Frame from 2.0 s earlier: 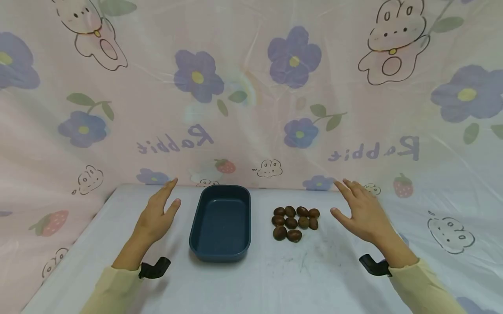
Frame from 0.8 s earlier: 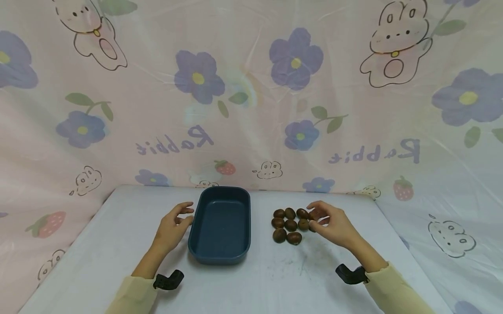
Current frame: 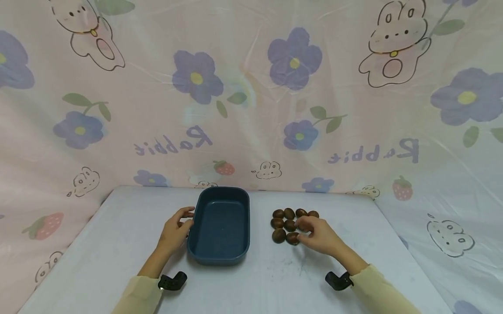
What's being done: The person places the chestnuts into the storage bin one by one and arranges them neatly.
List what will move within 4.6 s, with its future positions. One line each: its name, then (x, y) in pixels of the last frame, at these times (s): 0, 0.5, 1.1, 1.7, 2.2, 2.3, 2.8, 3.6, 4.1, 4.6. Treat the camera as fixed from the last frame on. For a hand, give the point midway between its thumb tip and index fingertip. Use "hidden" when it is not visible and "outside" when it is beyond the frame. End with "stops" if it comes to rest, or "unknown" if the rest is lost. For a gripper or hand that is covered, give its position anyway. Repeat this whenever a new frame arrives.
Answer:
brown chestnut: (292, 238) (292, 238) (292, 238) (292, 239) (292, 239) (292, 240) (293, 235) (287, 230) (276, 225) (266, 225)
right hand: (300, 234) (297, 238) (296, 240) (295, 241) (295, 243) (295, 242) (295, 239) (290, 232) (280, 227) (270, 227)

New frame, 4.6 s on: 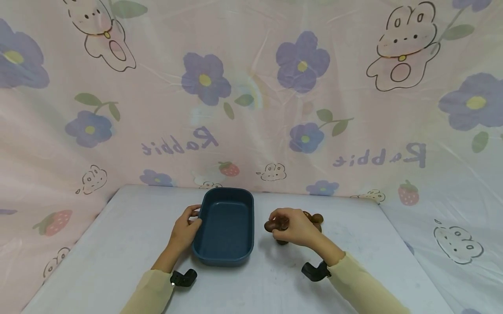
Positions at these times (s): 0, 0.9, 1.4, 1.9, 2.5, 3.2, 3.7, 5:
brown chestnut: (271, 226) (250, 230) (242, 236) (239, 239) (237, 241) (236, 243) stops
right hand: (275, 229) (252, 233) (244, 239) (241, 242) (238, 243) (237, 244) (237, 245) (243, 236)

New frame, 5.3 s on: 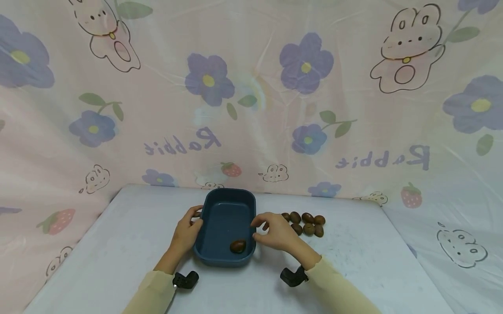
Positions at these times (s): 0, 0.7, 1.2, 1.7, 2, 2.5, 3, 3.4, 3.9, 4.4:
brown chestnut: (286, 237) (286, 237) (283, 239) (284, 239) (284, 239) (283, 240) (280, 240) (273, 230) (254, 222) (244, 222)
right hand: (255, 233) (278, 237) (284, 240) (286, 241) (285, 242) (284, 244) (280, 243) (272, 233) (254, 226) (242, 225)

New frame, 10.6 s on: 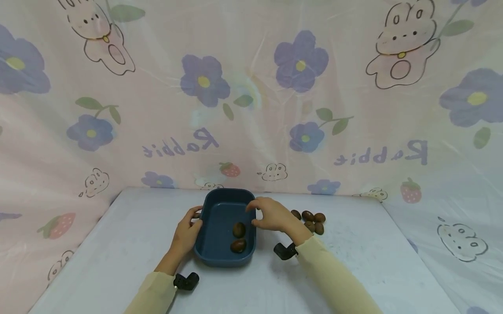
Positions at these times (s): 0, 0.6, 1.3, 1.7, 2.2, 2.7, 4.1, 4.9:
brown chestnut: (283, 225) (283, 225) (283, 225) (282, 225) (282, 225) (282, 225) (275, 220) (265, 209)
right hand: (251, 218) (268, 220) (281, 224) (283, 225) (285, 228) (284, 228) (275, 223) (265, 212)

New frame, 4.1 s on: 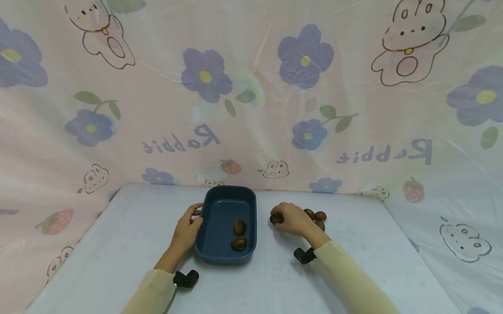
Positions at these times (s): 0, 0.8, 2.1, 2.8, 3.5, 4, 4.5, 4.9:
brown chestnut: (276, 218) (266, 207) (244, 207) (240, 208) (240, 210) stops
right hand: (276, 221) (266, 210) (243, 211) (239, 212) (239, 213) stops

